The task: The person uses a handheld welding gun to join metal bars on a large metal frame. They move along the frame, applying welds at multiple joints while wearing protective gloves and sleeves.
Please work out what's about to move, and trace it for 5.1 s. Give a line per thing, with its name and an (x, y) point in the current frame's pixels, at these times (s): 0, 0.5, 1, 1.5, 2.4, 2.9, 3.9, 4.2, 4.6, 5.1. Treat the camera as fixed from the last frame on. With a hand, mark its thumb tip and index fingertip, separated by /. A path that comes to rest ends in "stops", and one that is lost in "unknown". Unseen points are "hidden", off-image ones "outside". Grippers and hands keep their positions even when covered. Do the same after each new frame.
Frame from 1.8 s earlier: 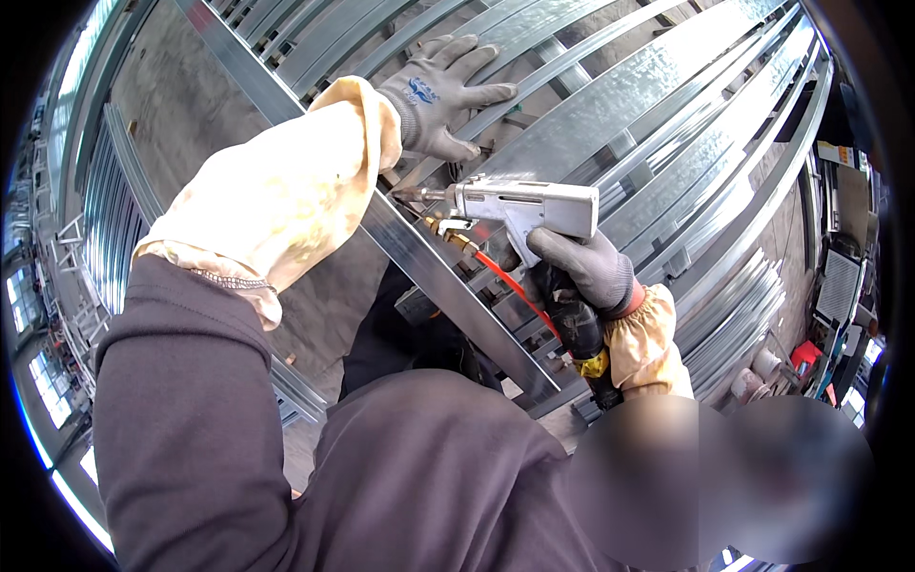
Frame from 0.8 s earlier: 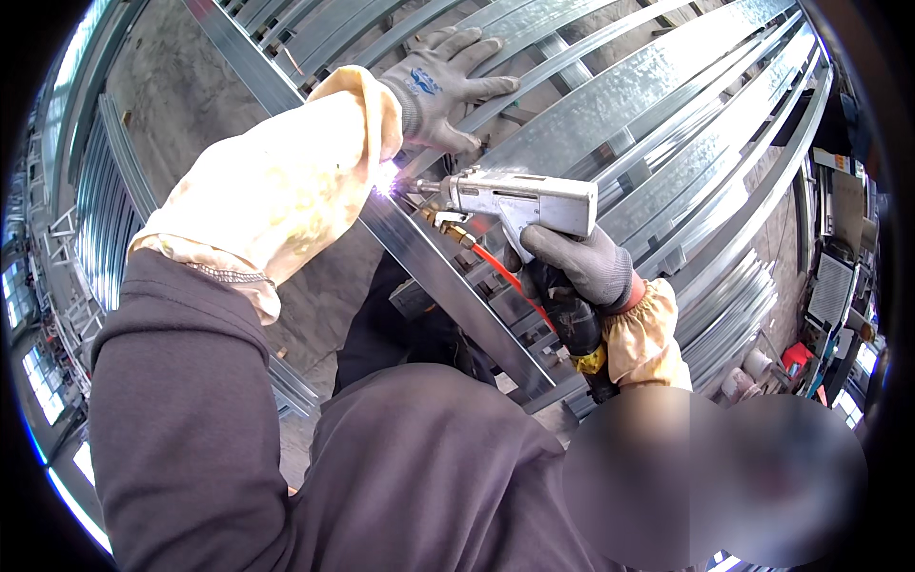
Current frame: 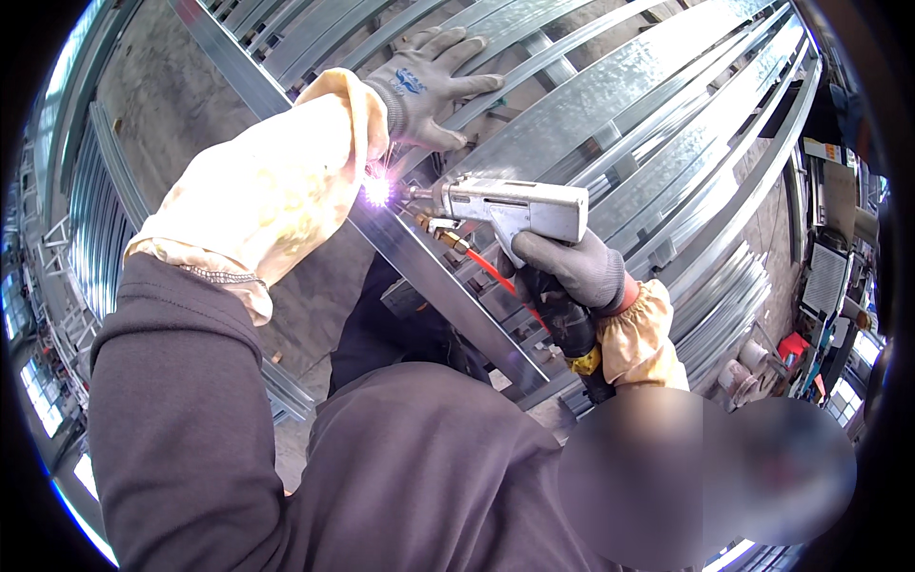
silver handheld welding gun with black cable: (509, 207) (506, 223) (591, 247) (704, 446) (597, 554) (597, 538) (545, 540) (574, 532) (659, 534) outside
left hand: (452, 130)/(501, 79) (445, 141)/(491, 84) (436, 139)/(472, 79) (444, 131)/(482, 72) (466, 323)/(478, 275) (498, 434)/(514, 405) (503, 446)/(521, 416) (518, 458)/(533, 429) (516, 468)/(527, 440) (585, 540)/(621, 520)
right hand: (515, 241)/(493, 224) (500, 255)/(479, 221) (583, 289)/(558, 268) (669, 474)/(691, 429) (572, 556)/(600, 548) (576, 541)/(610, 532) (528, 540)/(567, 533) (557, 534)/(592, 524) (643, 536)/(649, 521) outside

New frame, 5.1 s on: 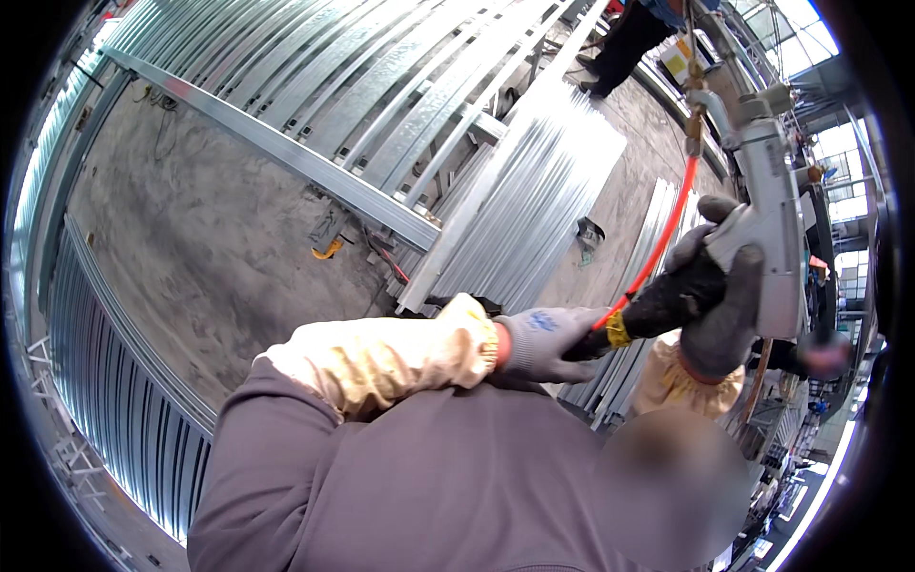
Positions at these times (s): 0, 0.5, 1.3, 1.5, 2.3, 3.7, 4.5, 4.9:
silver handheld welding gun with black cable: (762, 214) (579, 24) (401, 85) (400, 88) (386, 96) (367, 98) (371, 102) (374, 104)
left hand: (589, 372)/(612, 322) (630, 274)/(627, 262) (391, 182)/(385, 177) (324, 146)/(311, 140) (327, 135)/(353, 88) (465, 158)/(461, 155) (469, 160)/(468, 154) (473, 164)/(471, 159)
right hand: (757, 238)/(709, 203) (578, 18)/(549, 31) (413, 95)/(406, 110) (409, 99)/(403, 112) (391, 104)/(379, 116) (376, 105)/(372, 123) (379, 110)/(378, 128) (381, 112)/(380, 130)

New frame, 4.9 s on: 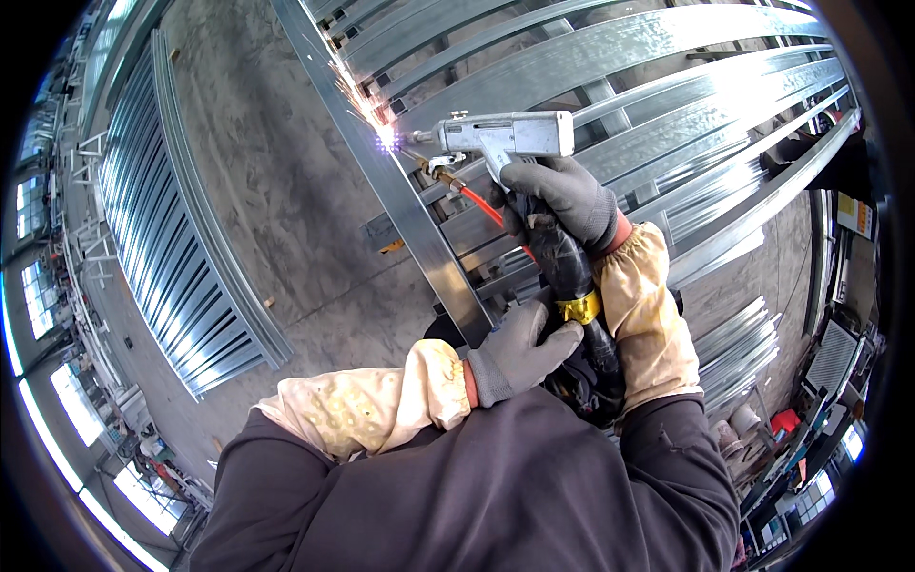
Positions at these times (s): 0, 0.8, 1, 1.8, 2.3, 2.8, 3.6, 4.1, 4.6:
silver handheld welding gun with black cable: (503, 137) (507, 148) (508, 150) (513, 162) (516, 170) (536, 196) (557, 239) (539, 210) (535, 208)
left hand: (578, 330)/(587, 302) (581, 339)/(585, 320) (578, 342)/(587, 319) (580, 352)/(586, 330) (582, 358)/(587, 332) (583, 377)/(578, 360) (476, 156)/(503, 66) (480, 165)/(496, 71) (480, 167)/(496, 69)
right hand: (505, 168)/(492, 184) (509, 182)/(496, 189) (511, 186)/(498, 193) (515, 196)/(501, 203) (520, 204)/(503, 208) (541, 230)/(521, 223) (554, 284)/(533, 258) (542, 247)/(519, 230) (537, 244)/(515, 230)

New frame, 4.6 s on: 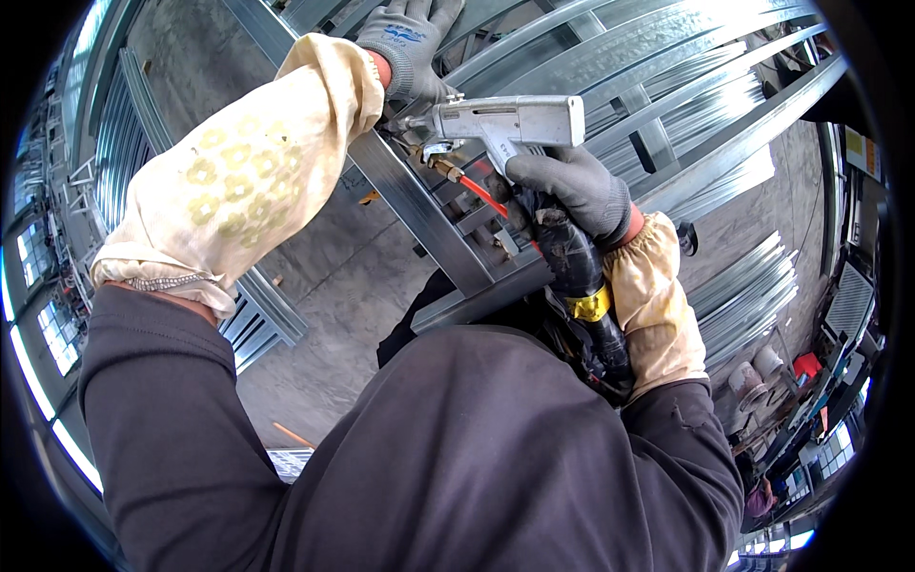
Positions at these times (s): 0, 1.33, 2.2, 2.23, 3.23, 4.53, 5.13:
silver handheld welding gun with black cable: (505, 124) (515, 141) (558, 260) (553, 263) (535, 177) (539, 187) (544, 195)
left hand: (448, 99)/outside (450, 101)/outside (507, 142)/(517, 42) (508, 145)/(520, 44) (487, 135)/(529, 46) (489, 142)/(528, 47) (485, 134)/(529, 46)
right hand: (510, 162)/(488, 154) (519, 182)/(498, 178) (551, 309)/(533, 270) (544, 315)/(528, 275) (541, 220)/(513, 203) (541, 233)/(523, 226) (545, 242)/(530, 240)

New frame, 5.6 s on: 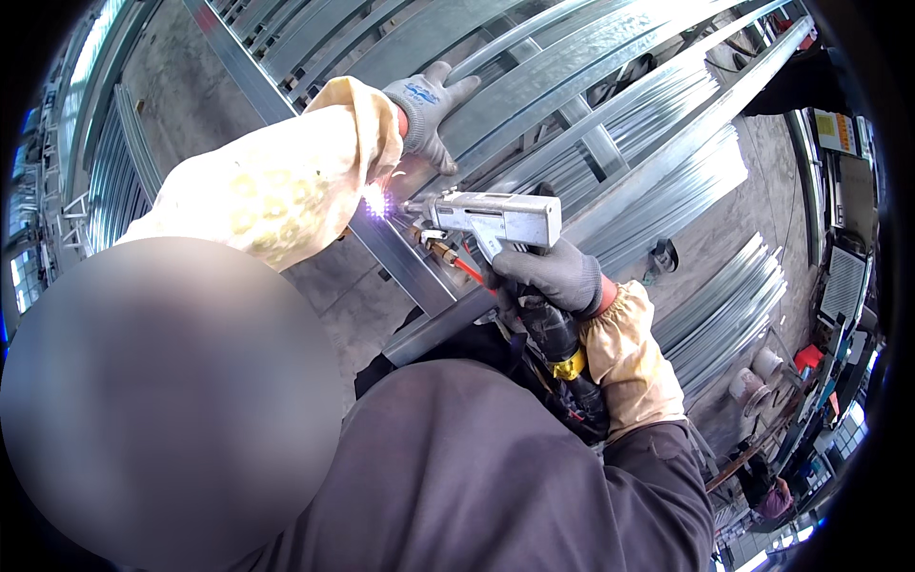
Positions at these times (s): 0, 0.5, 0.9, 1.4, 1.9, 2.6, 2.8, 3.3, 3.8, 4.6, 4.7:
silver handheld welding gun with black cable: (493, 219) (499, 228) (502, 233) (510, 242) (515, 249) (524, 277) (533, 261) (548, 217) (613, 242) (566, 325) (556, 303)
left hand: (440, 169)/(475, 79) (439, 172)/(475, 79) (436, 169)/(474, 79) (438, 169)/(475, 79) (440, 168)/(475, 78) (452, 139)/(453, 69) (371, 123)/(346, 92) (434, 286)/(414, 254) (470, 222)/(447, 140) (461, 213)/(467, 108) (461, 217)/(466, 111)
right hand: (496, 262)/(485, 267) (501, 271)/(488, 269) (507, 279)/(491, 276) (512, 287)/(499, 291) (517, 293)/(501, 290) (524, 320)/(502, 293) (531, 312)/(511, 265) (539, 256)/(521, 217) (603, 270)/(584, 255) (570, 360)/(546, 314) (562, 336)/(536, 296)

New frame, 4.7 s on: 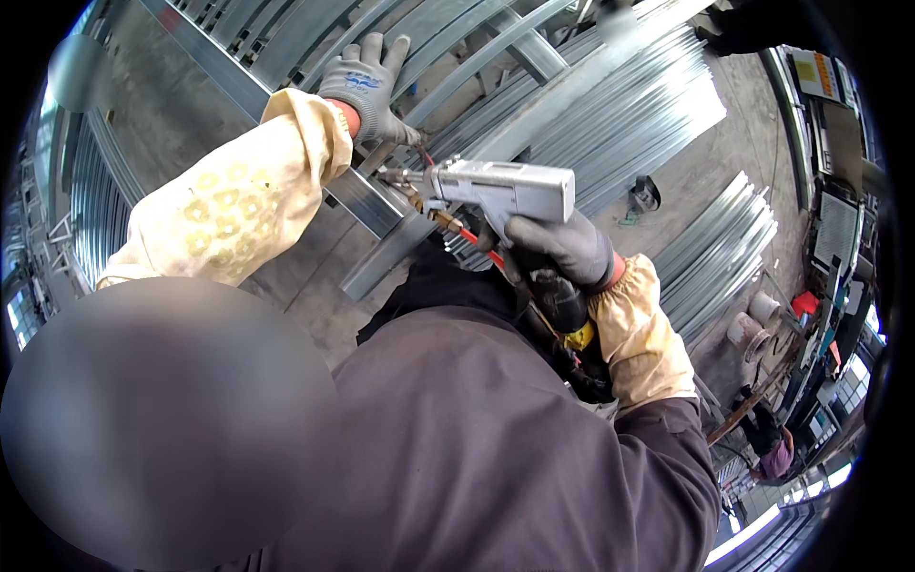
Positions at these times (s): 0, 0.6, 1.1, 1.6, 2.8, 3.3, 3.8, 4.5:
silver handheld welding gun with black cable: (500, 190) (475, 152) (473, 150) (475, 153) (494, 164) (533, 153) (545, 164) (563, 313)
left hand: (406, 135)/(401, 36) (408, 130)/(404, 36) (407, 130)/(407, 34) (405, 132)/(406, 33) (409, 129)/(406, 32) (351, 88)/(336, 65) (467, 321)/(475, 272) (356, 525)/(344, 420)
right hand: (509, 222)/(482, 190) (483, 178)/(460, 174) (480, 176)/(458, 175) (481, 179)/(463, 182) (499, 195)/(471, 176) (536, 184)/(510, 172) (554, 215)/(530, 162) (572, 239)/(528, 209)

